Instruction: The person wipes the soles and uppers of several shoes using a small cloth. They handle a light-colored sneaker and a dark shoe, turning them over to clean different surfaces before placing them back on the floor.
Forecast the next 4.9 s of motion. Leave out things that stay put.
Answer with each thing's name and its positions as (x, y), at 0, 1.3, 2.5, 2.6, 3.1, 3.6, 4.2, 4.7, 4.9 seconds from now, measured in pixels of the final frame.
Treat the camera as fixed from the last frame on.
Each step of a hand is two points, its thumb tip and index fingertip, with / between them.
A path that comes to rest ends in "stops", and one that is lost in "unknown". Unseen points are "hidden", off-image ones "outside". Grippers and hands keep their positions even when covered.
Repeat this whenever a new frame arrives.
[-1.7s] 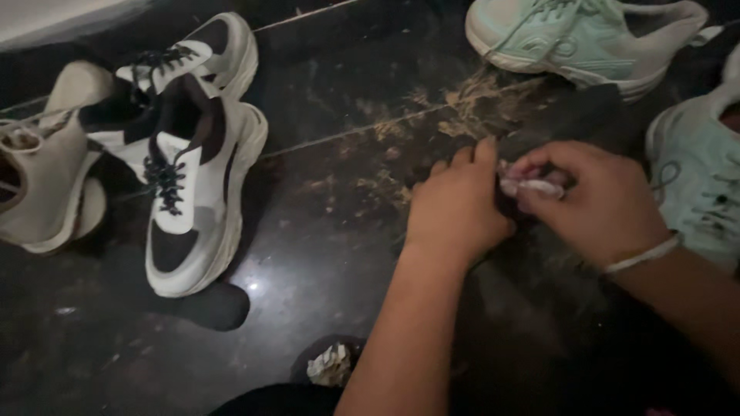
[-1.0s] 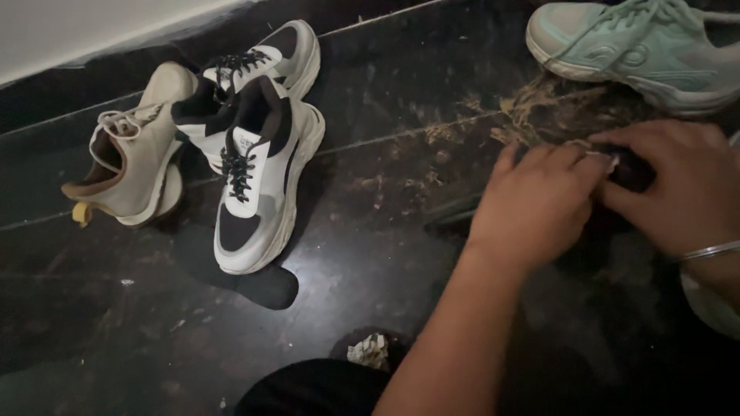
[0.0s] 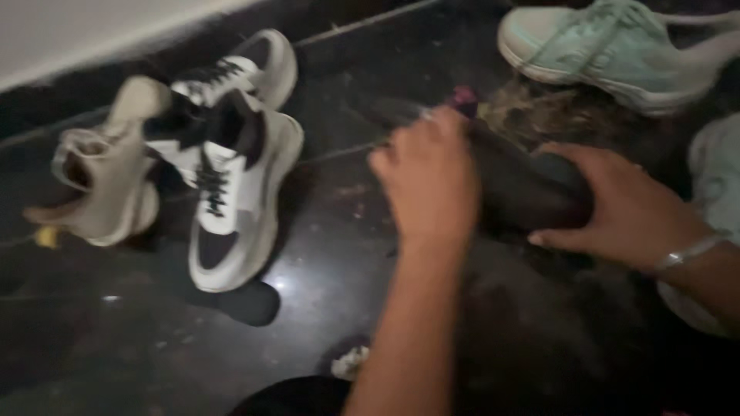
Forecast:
dark brown leather shoe: (488, 168) (481, 177) (494, 178) (481, 176) (462, 163) (471, 171) (467, 163) (476, 172) (492, 161)
small pink patterned cloth: (453, 106) (478, 177) (479, 127) (439, 116) (462, 189) (418, 117) (469, 180) (418, 119) (469, 129)
left hand: (455, 136)/(446, 122) (556, 190)/(548, 171) (475, 155)/(473, 128) (429, 127)/(422, 112) (535, 183)/(535, 162) (415, 125)/(409, 112) (548, 198)/(563, 159) (418, 128)/(406, 120) (461, 148)/(455, 126)
right hand: (536, 241)/(557, 153) (552, 243)/(547, 145) (550, 239)/(546, 148) (545, 239)/(546, 149) (548, 238)/(554, 143) (543, 241)/(539, 144) (548, 237)/(545, 147) (540, 243)/(540, 145) (535, 236)/(551, 143)

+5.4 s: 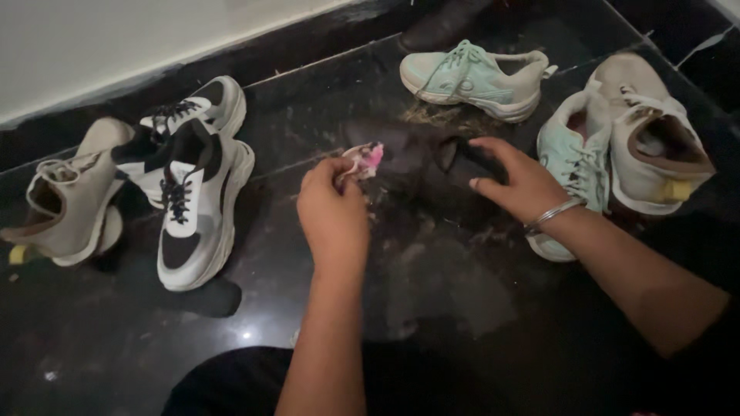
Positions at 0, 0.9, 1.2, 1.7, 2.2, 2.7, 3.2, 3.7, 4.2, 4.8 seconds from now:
dark brown leather shoe: (422, 164) (432, 207) (433, 211) (407, 202) (395, 204) (408, 203) (409, 201) (404, 201) (408, 203) (403, 199)
small pink patterned cloth: (362, 161) (349, 170) (392, 172) (371, 167) (420, 158) (376, 159) (431, 168) (338, 163) (426, 158) (382, 160)
left hand: (349, 181)/(349, 166) (349, 185)/(343, 168) (399, 186)/(391, 178) (364, 179)/(361, 174) (448, 179)/(445, 178) (349, 170)/(343, 167) (470, 201)/(471, 187) (330, 172)/(321, 165) (426, 187)/(420, 173) (422, 175)/(399, 156)
right hand: (475, 186)/(477, 143) (505, 206)/(511, 218) (481, 193)/(479, 203) (469, 180)/(468, 191) (471, 177)/(473, 195) (471, 181)/(481, 202) (470, 177)/(471, 198) (471, 180)/(474, 202) (475, 179)/(481, 193) (470, 176)/(468, 189)

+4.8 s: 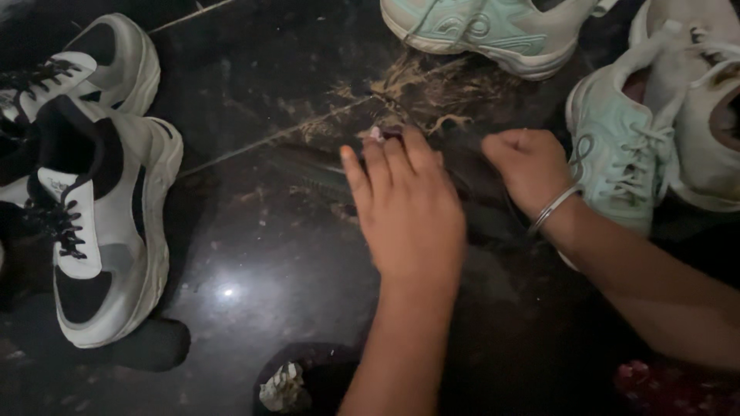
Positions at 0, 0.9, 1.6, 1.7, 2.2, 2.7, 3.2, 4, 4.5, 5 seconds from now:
dark brown leather shoe: (402, 173) (417, 186) (423, 178) (416, 181) (399, 178) (403, 178) (400, 170) (396, 159) stops
small pink patterned cloth: (379, 135) (349, 158) (377, 141) (384, 140) (309, 153) (366, 134) (288, 145) (307, 146) (318, 149) (343, 144)
left hand: (435, 156)/(403, 129) (334, 165)/(332, 177) (383, 162)/(378, 133) (380, 161)/(379, 131) (295, 174)/(286, 171) (348, 164)/(343, 143) (300, 187)/(281, 174) (294, 167)/(290, 149) (297, 176)/(283, 155) (325, 169)/(325, 154)
right hand: (489, 144)/(484, 160) (497, 130)/(503, 144) (535, 102)/(521, 95) (514, 116)/(504, 106) (512, 111)/(500, 121) (501, 122)/(489, 130) (515, 107)/(505, 126) (511, 106)/(501, 118) (508, 112)/(499, 124) (503, 113)/(498, 124)

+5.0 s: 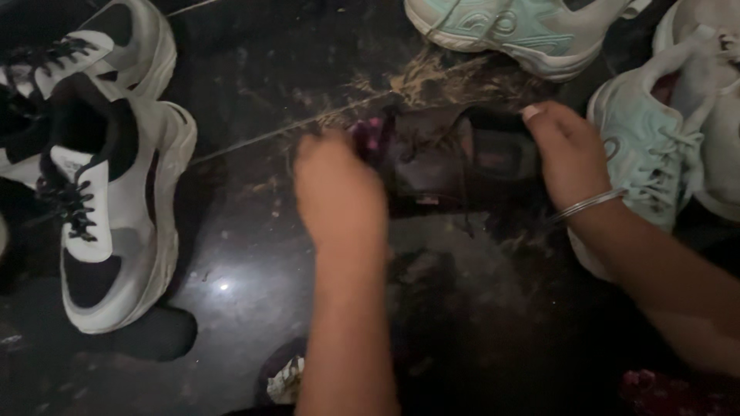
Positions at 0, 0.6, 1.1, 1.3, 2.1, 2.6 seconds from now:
small pink patterned cloth: (363, 136) (356, 128) (360, 122) (356, 141) (324, 143) (322, 147)
left hand: (343, 162)/(343, 146) (333, 161)/(331, 144) (334, 154)/(339, 138) (348, 159)/(357, 144) (309, 161)/(311, 146) (321, 171)/(316, 143)

